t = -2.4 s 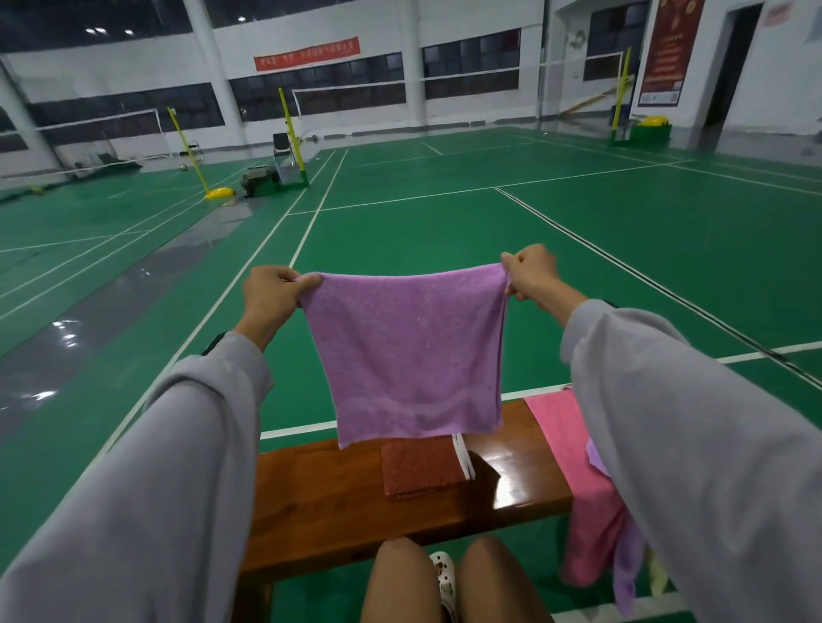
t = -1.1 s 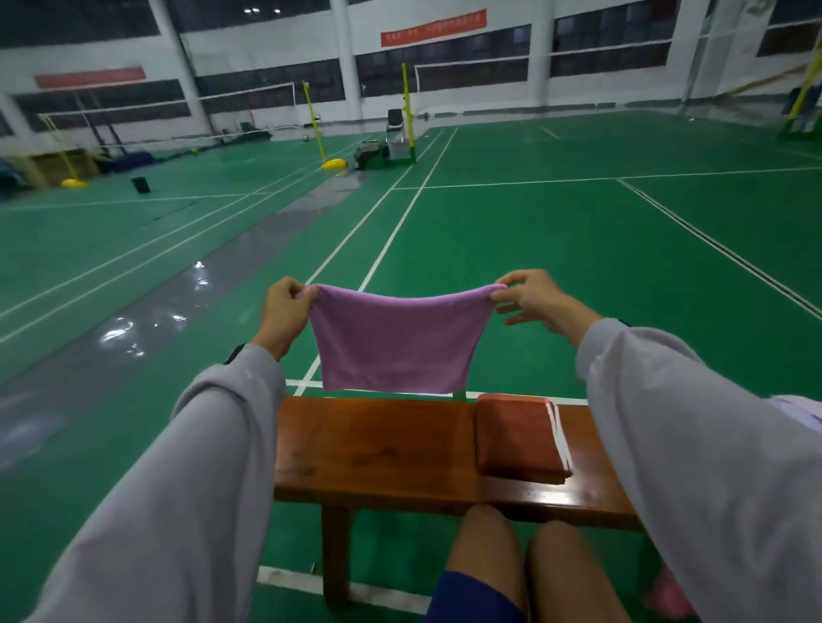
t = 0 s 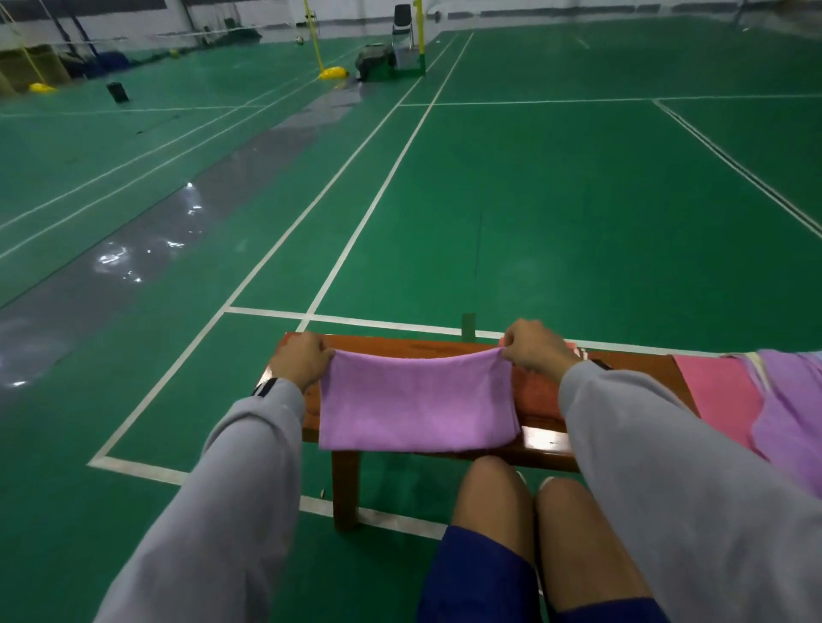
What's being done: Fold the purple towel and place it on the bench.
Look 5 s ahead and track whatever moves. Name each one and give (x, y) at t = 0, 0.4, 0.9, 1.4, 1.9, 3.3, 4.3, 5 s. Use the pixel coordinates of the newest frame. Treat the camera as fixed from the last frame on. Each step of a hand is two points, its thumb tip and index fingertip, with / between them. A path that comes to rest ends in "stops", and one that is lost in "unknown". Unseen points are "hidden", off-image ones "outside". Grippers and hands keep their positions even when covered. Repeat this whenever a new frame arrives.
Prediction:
purple towel: (417, 402) (423, 402) (431, 394) (429, 406) (447, 401) (546, 370) stops
left hand: (328, 353)/(323, 364) (350, 382)/(338, 386) (368, 369)/(366, 378) (420, 351)/(418, 352) (453, 379)/(445, 392) (509, 387)/(499, 383) (543, 366)/(535, 341) (563, 361)/(559, 346)
right hand: (508, 353)/(508, 355) (489, 356)/(485, 351) (359, 355)/(360, 384) (405, 331)/(406, 350) (464, 378)/(475, 379) (578, 390)/(578, 386) (548, 366)/(557, 338) (570, 367)/(572, 345)

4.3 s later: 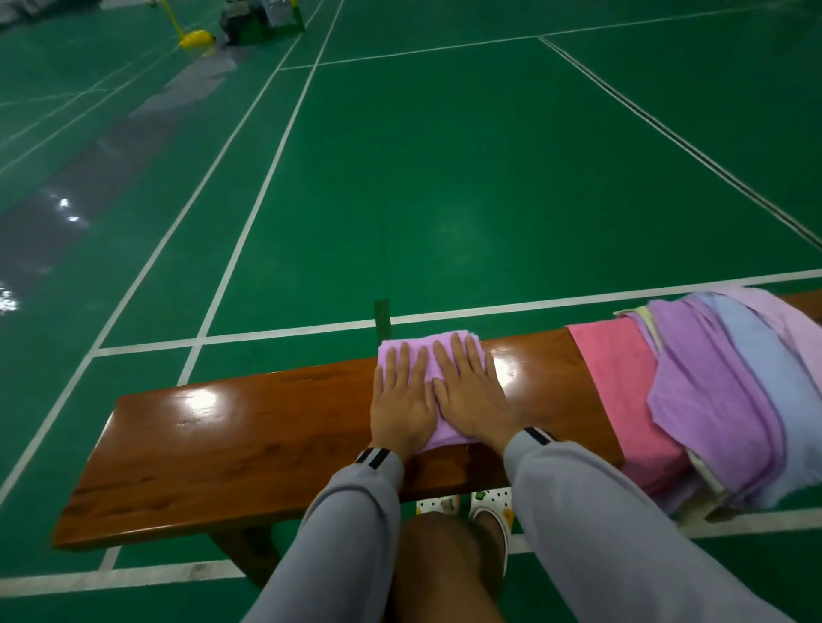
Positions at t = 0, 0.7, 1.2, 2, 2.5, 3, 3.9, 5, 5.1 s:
purple towel: (713, 392) (713, 392) (713, 392) (725, 373) (646, 321) (596, 266) (564, 291) (489, 283) (506, 264)
left hand: (429, 381)/(419, 350) (449, 371)/(445, 351) (624, 406)/(611, 388) (709, 346)/(735, 386) (680, 280)/(694, 301) (681, 160)/(708, 210) (481, 222)/(521, 257) (439, 144)/(434, 173) (456, 200)/(447, 214)
right hand: (436, 377)/(442, 340) (458, 376)/(459, 346) (639, 418)/(635, 396) (735, 337)/(732, 348) (755, 310)/(726, 335) (610, 309)/(577, 325) (689, 140)/(638, 170) (637, 121)/(633, 135) (601, 157)/(596, 175)

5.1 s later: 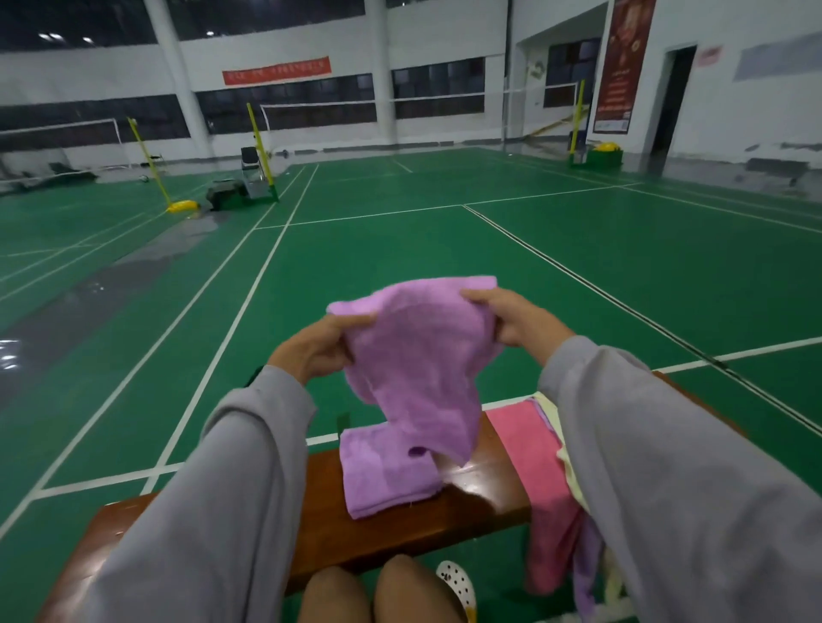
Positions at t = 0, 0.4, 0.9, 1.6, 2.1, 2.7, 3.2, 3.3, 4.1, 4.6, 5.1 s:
purple towel: (421, 360) (415, 410) (413, 374) (393, 377) (399, 368) (401, 367) (436, 359) (444, 356) (460, 342) (492, 341) (511, 472)
left hand: (381, 322)/(378, 330) (372, 351)/(372, 356) (334, 304)/(338, 314) (312, 310)/(309, 299) (305, 319)/(302, 328) (290, 314)/(302, 315) (330, 312)/(337, 317) (338, 311)/(347, 315) (383, 294)/(385, 294) (416, 331)/(422, 322) (427, 464)/(422, 468)
right hand: (454, 298)/(456, 307) (461, 305)/(464, 312) (465, 301)/(469, 305) (473, 295)/(474, 283) (496, 291)/(486, 298) (501, 284)/(496, 282) (535, 274)/(529, 283) (544, 276)/(537, 283) (540, 279)/(530, 283) (578, 315)/(572, 308) (608, 451)/(608, 453)

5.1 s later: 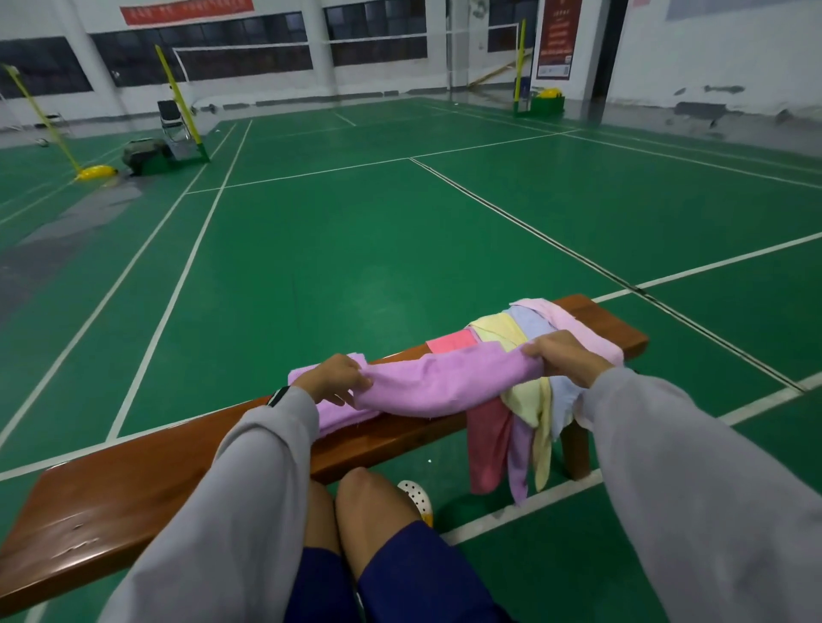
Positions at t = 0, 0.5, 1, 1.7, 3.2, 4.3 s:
purple towel: (443, 382) (442, 372) (443, 376) (438, 387) (470, 380) (328, 328)
left hand: (366, 382)/(363, 387) (359, 345)/(358, 354) (369, 342)/(364, 354) (388, 384)/(373, 375) (454, 372)/(448, 381) (307, 348)/(301, 339)
right hand: (524, 353)/(524, 355) (516, 326)/(517, 331) (502, 329)/(507, 339) (433, 356)/(431, 359) (481, 366)/(507, 358) (357, 331)/(361, 327)

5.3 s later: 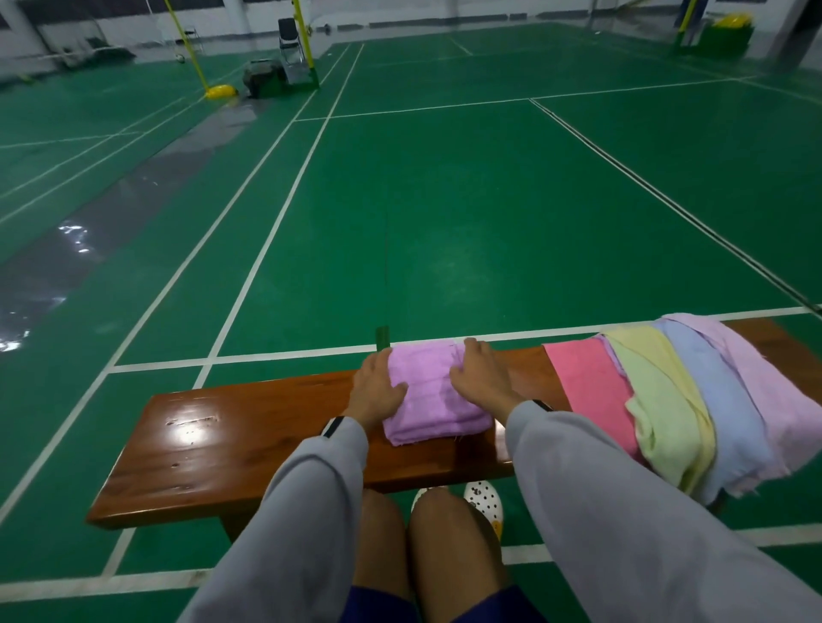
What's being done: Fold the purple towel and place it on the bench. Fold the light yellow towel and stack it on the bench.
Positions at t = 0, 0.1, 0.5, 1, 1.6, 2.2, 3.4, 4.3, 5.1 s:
light yellow towel: (661, 401) (661, 401) (661, 401) (661, 401) (661, 401) (666, 384) (644, 325) (518, 261) (470, 275)
left hand: (404, 383)/(386, 352) (410, 375)/(406, 348) (425, 384)/(414, 358) (428, 380)/(418, 354) (562, 403)/(556, 392) (645, 413)/(629, 397) (604, 298)/(621, 312) (444, 224)/(457, 224) (400, 202)/(422, 210)
right hand: (456, 368)/(468, 348) (441, 368)/(449, 344) (430, 379)/(435, 349) (429, 373)/(434, 350) (577, 402)/(579, 380) (680, 420)/(681, 414) (619, 320)/(630, 348) (580, 175)/(580, 180) (550, 224)/(541, 222)

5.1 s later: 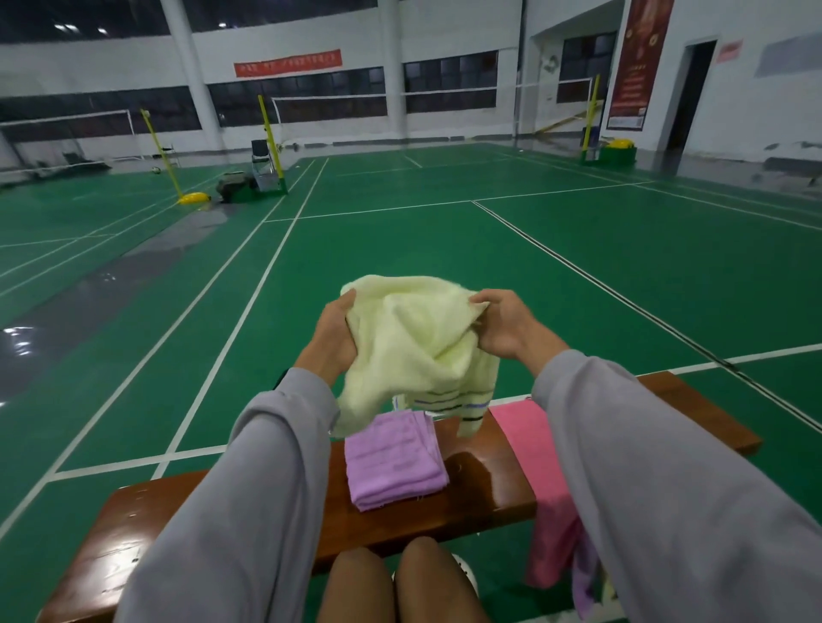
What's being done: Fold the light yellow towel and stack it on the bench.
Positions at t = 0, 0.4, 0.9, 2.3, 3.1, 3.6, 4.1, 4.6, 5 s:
light yellow towel: (414, 347) (419, 365) (408, 363) (413, 373) (441, 363) (450, 359) (479, 366) (496, 295) (512, 402)
left hand: (358, 295)/(375, 300) (341, 292)/(341, 306) (313, 312)/(321, 305) (312, 314)/(320, 317) (343, 311)/(342, 310) (353, 311)/(353, 303) (380, 309)/(391, 314) (408, 271)/(410, 261) (426, 385)/(430, 380)
right hand: (469, 306)/(462, 305) (473, 311)/(473, 309) (473, 295)/(482, 279) (502, 313)/(502, 304) (535, 284)/(531, 291) (556, 281)/(550, 287) (585, 301)/(579, 307) (596, 260)/(584, 244) (614, 382)/(610, 377)

